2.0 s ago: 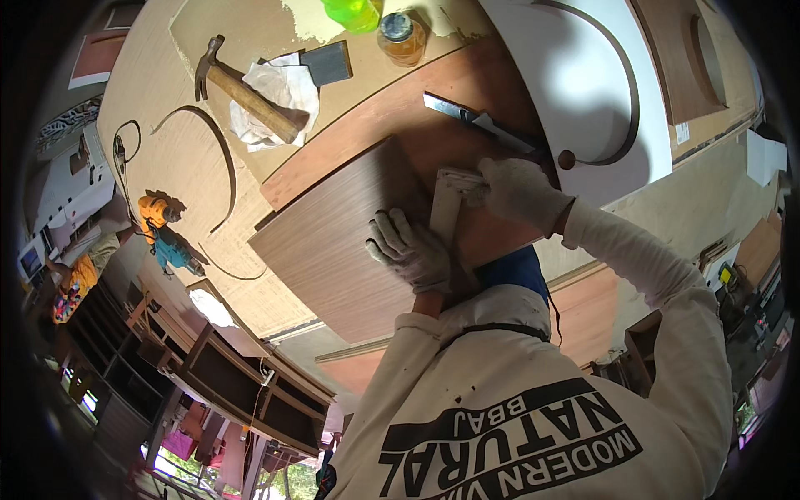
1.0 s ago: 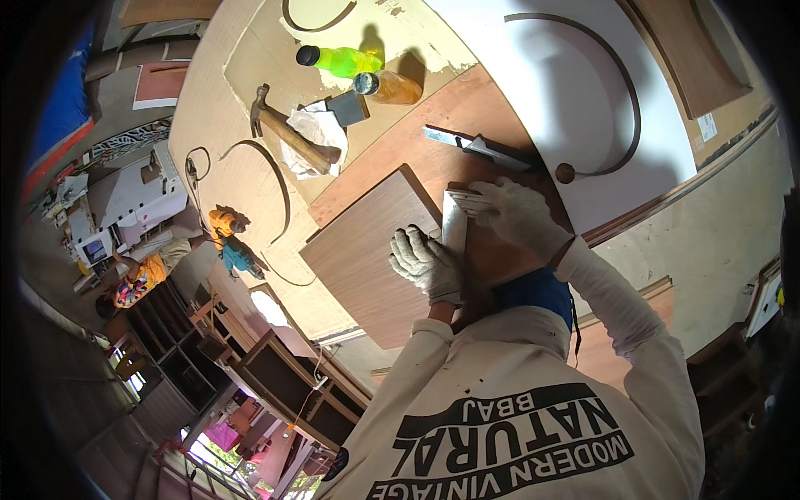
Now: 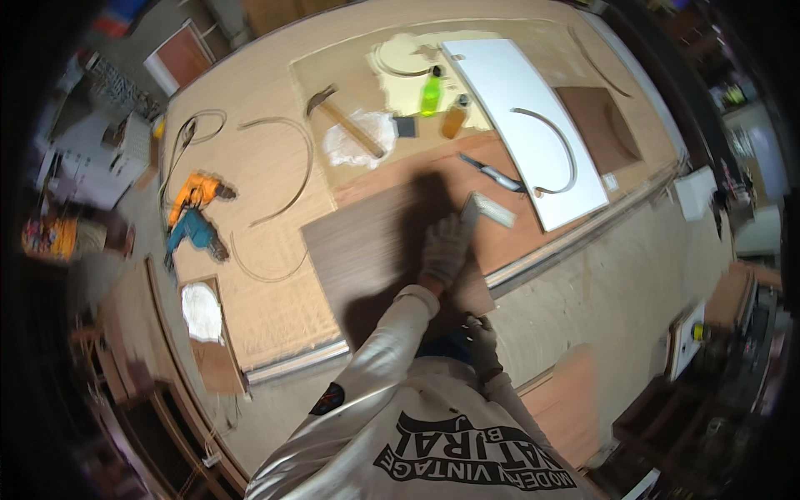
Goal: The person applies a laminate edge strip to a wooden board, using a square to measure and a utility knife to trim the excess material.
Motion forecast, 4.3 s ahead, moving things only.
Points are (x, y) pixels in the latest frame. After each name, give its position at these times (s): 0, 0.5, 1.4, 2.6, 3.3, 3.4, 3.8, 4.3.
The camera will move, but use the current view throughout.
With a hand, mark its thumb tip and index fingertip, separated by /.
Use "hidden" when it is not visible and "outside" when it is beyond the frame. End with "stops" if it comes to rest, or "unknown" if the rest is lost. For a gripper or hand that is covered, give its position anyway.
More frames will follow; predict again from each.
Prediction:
brown laminated wooden board: (390, 260) (390, 245) (405, 262) (408, 271) (408, 268) (421, 271) (436, 268) (441, 259)
metal try square: (476, 211) (476, 211) (476, 211) hidden (499, 238) (497, 223) (474, 192) (464, 187)
left hand: (468, 244)/(464, 222) (445, 270)/(443, 249) (354, 221)/(331, 197) (333, 244)/(319, 232) (332, 294)/(331, 295) (356, 314)/(351, 312) (402, 335)/(397, 341) (423, 337)/(419, 343)
right hand: (469, 319)/(469, 312) (494, 300)/(511, 293) (496, 277)/(507, 266) (490, 314)/(488, 313) (482, 261)/(491, 254) (486, 248)/(496, 241) (481, 220)/(484, 208) (475, 208)/(471, 188)

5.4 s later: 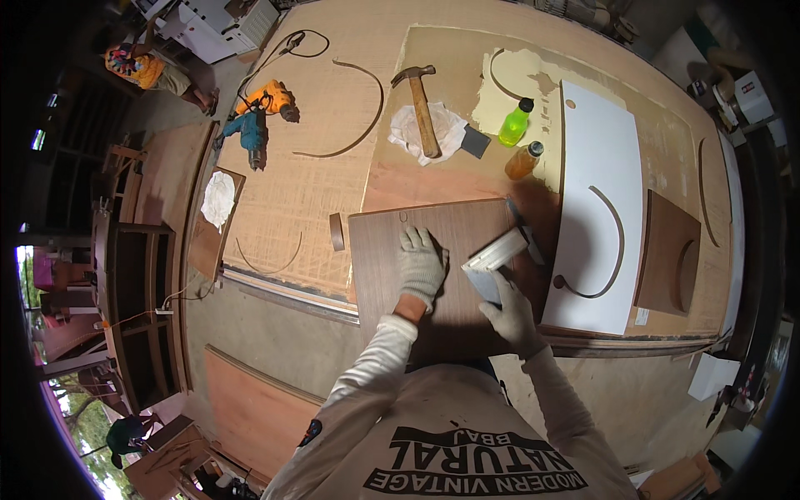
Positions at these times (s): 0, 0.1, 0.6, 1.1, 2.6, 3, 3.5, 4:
metal try square: (484, 271) (476, 248) (409, 198) (405, 197) (402, 203) (404, 202) (403, 207) (392, 204)
left hand: (444, 249)/(421, 227) (443, 260)/(430, 245) (418, 182)/(406, 167) (404, 176)/(394, 158) (402, 174)/(389, 163) (406, 174)/(391, 157) (403, 178)/(387, 166) (396, 175)/(383, 169)
right hand: (484, 304)/(495, 271) (478, 281)/(488, 248) (417, 213)/(421, 195) (420, 203)/(429, 192) (416, 211)/(428, 213) (415, 210)/(427, 212) (417, 212)/(427, 214) (409, 211)/(419, 210)

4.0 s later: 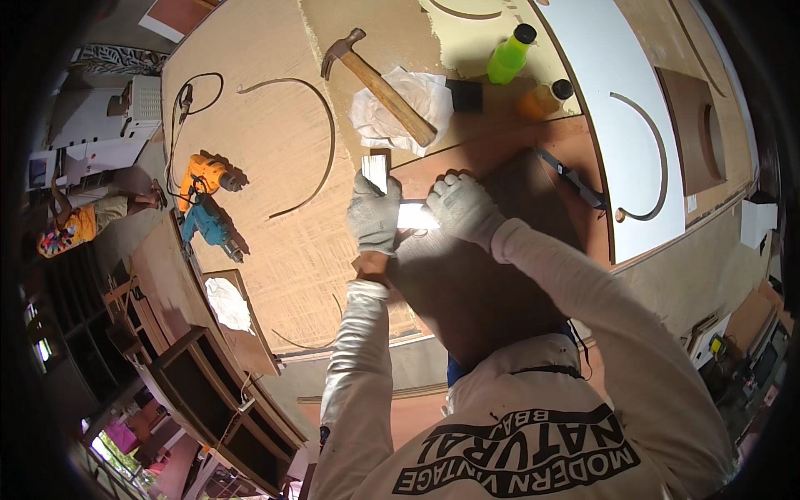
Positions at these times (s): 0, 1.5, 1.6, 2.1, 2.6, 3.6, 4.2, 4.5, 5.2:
metal try square: (409, 212) (392, 216) (395, 216) (395, 222) (397, 225) (389, 230) (374, 229) (378, 230) (371, 219)
left hand: (394, 179)/(374, 178) (382, 175)/(361, 178) (383, 175)/(364, 185) (377, 181)/(362, 195) (377, 188)/(363, 205) (366, 195)/(355, 212) (360, 197)/(344, 210) (357, 199)/(343, 212) (355, 189)/(339, 200)
right hand: (432, 212)/(441, 203) (419, 220)/(426, 206) (421, 217)/(426, 207) (418, 216)/(426, 210) (419, 216)/(429, 208) (413, 220)/(417, 213) (398, 221)/(404, 215) (401, 218)/(405, 212) (397, 218)/(404, 208)

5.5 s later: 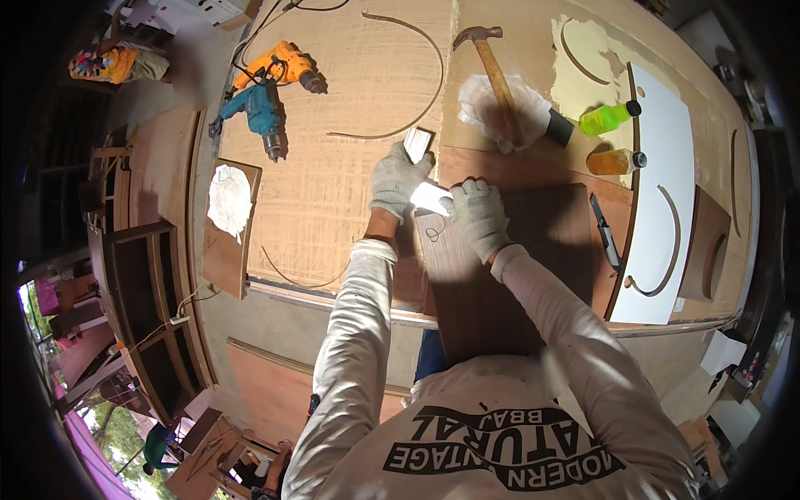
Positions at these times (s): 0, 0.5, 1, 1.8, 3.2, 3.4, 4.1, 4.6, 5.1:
brown laminated wooden board: (506, 271) (509, 274) (505, 264) (522, 264) (506, 268) stops
metal try square: (425, 194) (429, 200) (428, 200) (416, 195) (427, 202) (427, 210) (425, 202) (420, 193) (440, 185)
left hand: (432, 155)/(408, 156) (425, 161)/(402, 165) (423, 165)/(400, 173) (402, 160)/(386, 166) (434, 165)/(409, 166) (428, 174)/(407, 178) (434, 165)/(409, 165) (426, 155)/(404, 157) (425, 142)/(402, 146)
right hand: (449, 199)/(458, 196) (452, 204)/(459, 201) (445, 208)/(456, 202) (453, 261)/(464, 228) (440, 213)/(448, 203) (442, 216)/(448, 204) (439, 212)/(449, 202) (443, 208)/(443, 190) (445, 223)/(460, 217)

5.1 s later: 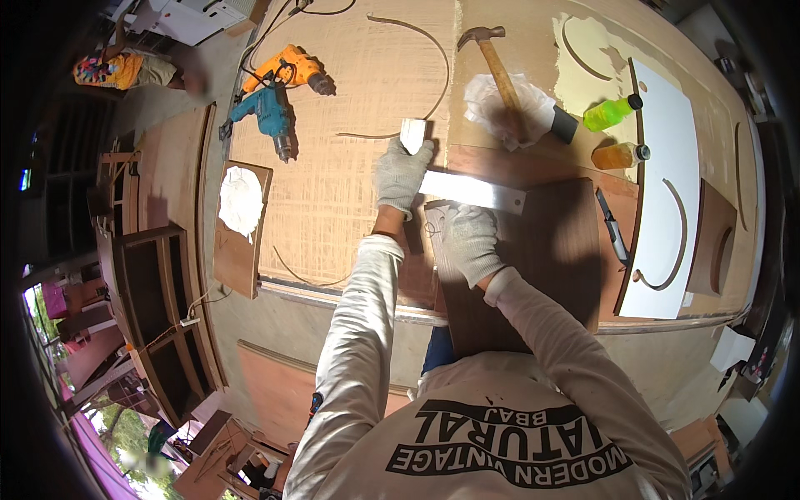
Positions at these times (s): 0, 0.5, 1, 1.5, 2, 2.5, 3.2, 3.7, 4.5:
metal try square: (448, 185) (445, 186) (444, 192) (445, 191) (445, 191) (445, 191) (452, 202) (438, 194) (439, 201)
left hand: (432, 143)/(410, 148) (428, 147)/(405, 154) (427, 152)/(404, 156) (429, 150)/(405, 155) (434, 148)/(409, 149) (434, 149)/(410, 147) (449, 160)/(429, 152) (447, 160)/(427, 155) (444, 163)/(421, 161)
right hand: (454, 223)/(468, 217) (447, 224)/(457, 224) (419, 254)/(411, 245) (416, 239)/(415, 227) (422, 243)/(423, 235) (427, 238)/(422, 228) (422, 264)/(412, 256) (452, 206)/(457, 188) (450, 210)/(458, 200)

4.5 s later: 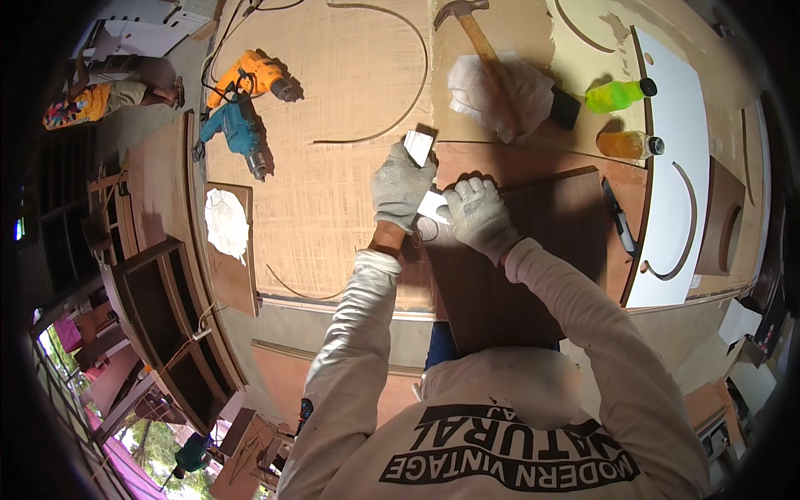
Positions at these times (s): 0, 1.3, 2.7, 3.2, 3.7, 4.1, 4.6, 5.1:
brown laminated wooden board: (519, 262) (517, 261) (515, 260) (517, 262) (519, 253) (521, 256) (529, 251) (499, 223)
metal try square: (430, 203) (422, 204) (425, 209) (415, 236) (375, 291) (393, 287) (514, 313) (669, 283)
left hand: (431, 159)/(407, 159) (426, 167)/(407, 158) (425, 172)/(401, 170) (402, 205)/(386, 208) (340, 286)/(335, 280) (359, 275)/(354, 269) (526, 277)/(514, 251) (394, 177)/(390, 171)
right hand: (442, 212)/(451, 199) (437, 211)/(445, 200) (437, 214)/(446, 202) (441, 211)/(444, 204) (437, 199)/(421, 186) (451, 185)/(445, 178) (546, 347)/(533, 342) (650, 312)/(640, 309)

